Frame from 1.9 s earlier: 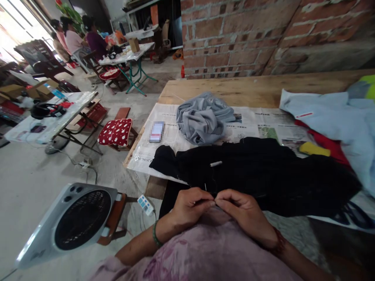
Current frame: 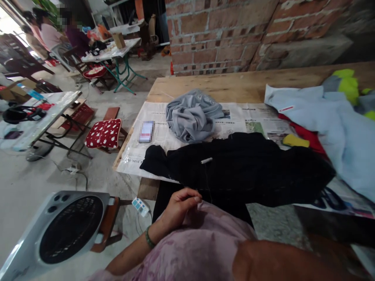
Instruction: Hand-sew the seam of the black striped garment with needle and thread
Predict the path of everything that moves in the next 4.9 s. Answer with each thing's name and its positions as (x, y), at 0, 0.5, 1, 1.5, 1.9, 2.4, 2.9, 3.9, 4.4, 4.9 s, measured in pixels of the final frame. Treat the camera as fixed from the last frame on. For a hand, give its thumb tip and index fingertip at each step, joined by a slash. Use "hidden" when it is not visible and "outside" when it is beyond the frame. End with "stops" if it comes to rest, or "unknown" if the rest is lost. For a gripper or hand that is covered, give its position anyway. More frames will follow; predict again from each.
sewing needle with thread: (201, 200) (198, 204) (195, 193) (199, 200) (198, 196) (202, 198) (204, 198) stops
left hand: (200, 198)/(199, 198) (199, 201)/(195, 200) (201, 201)/(202, 196) (200, 198)/(200, 202) (196, 196)/(198, 196) (201, 198)/(204, 201) (207, 203)/(204, 198) (210, 202)/(207, 200) stops

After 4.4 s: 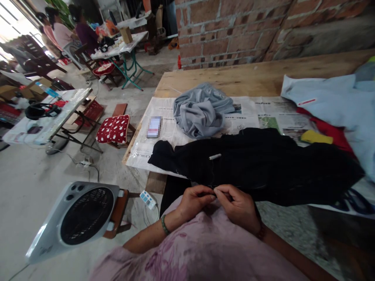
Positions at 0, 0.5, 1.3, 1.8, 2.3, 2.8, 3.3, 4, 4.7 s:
sewing needle with thread: (214, 194) (213, 194) (213, 193) (213, 193) (212, 192) (209, 189) (214, 191) (234, 186) (290, 153)
left hand: (219, 197)/(216, 195) (218, 197)/(216, 195) (217, 196)/(215, 195) (216, 197)/(216, 195) (216, 196)/(216, 195) (205, 191)/(211, 185) (211, 193)/(216, 195) (188, 171)/(192, 173) (177, 165)/(180, 167)
right hand: (217, 190)/(214, 193) (216, 190)/(214, 193) (217, 190)/(215, 194) (216, 191)/(215, 194) (214, 190)/(212, 192) (211, 193)/(212, 197) (215, 193)/(215, 196) (238, 188)/(237, 192) (309, 165)/(305, 170)

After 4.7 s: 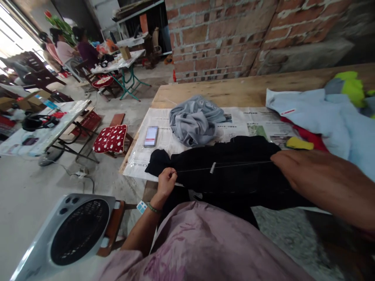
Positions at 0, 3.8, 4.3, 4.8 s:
small spool of pale thread: (213, 168) (198, 163) (178, 168) (140, 162)
left hand: (174, 173)/(176, 175) (196, 172)/(199, 173) (178, 166)/(179, 171) (146, 166)/(146, 166)

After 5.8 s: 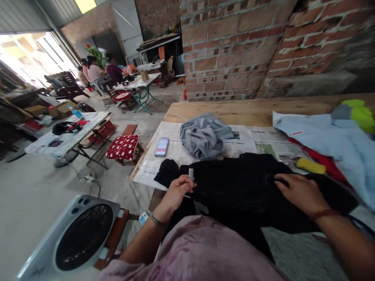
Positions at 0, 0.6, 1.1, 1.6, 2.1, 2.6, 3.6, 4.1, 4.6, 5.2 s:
small spool of pale thread: (191, 176) (200, 189) (202, 191) hidden hidden hidden hidden hidden hidden hidden
left hand: (193, 186)/(193, 187) (201, 202)/(201, 204) (201, 200)/(200, 202) (208, 187)/(207, 182) (200, 181)/(201, 178) (180, 195)/(182, 192) (212, 222)/(213, 219) (210, 231)/(213, 230) (207, 235)/(211, 232) (209, 235)/(211, 232)
right hand: (276, 180)/(275, 178) (201, 207)/(194, 193) (210, 200)/(206, 204) (215, 191)/(211, 194) (223, 184)/(220, 186) (220, 185)/(218, 187) (224, 182)/(223, 183) (224, 185)/(222, 185) (226, 184)/(223, 185) (227, 184)/(224, 185)

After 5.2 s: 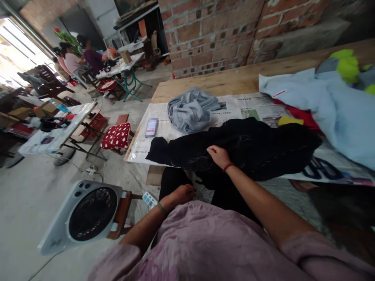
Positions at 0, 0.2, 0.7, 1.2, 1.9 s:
left hand: (195, 194)/(198, 192) (194, 194)/(197, 192) (191, 194)/(196, 192) (181, 177)/(185, 178) (171, 184)/(174, 185)

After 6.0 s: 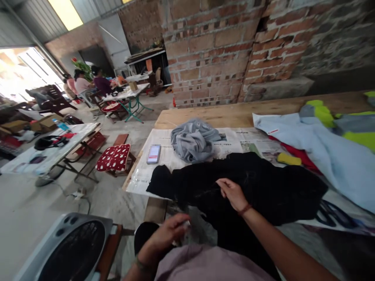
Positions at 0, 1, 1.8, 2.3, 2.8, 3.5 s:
small spool of pale thread: (187, 224) (157, 197) (186, 209) (175, 186) (197, 175) hidden
sewing needle with thread: (216, 182) (220, 184) (229, 184) (234, 185) (239, 187) hidden
left hand: (188, 227)/(191, 221) (156, 190)/(155, 188) (185, 211)/(186, 199) (177, 186)/(173, 180) (197, 175)/(198, 169) (215, 180)/(214, 178)
right hand: (217, 180)/(216, 183) (222, 184)/(222, 185) (232, 183)/(231, 184) unknown

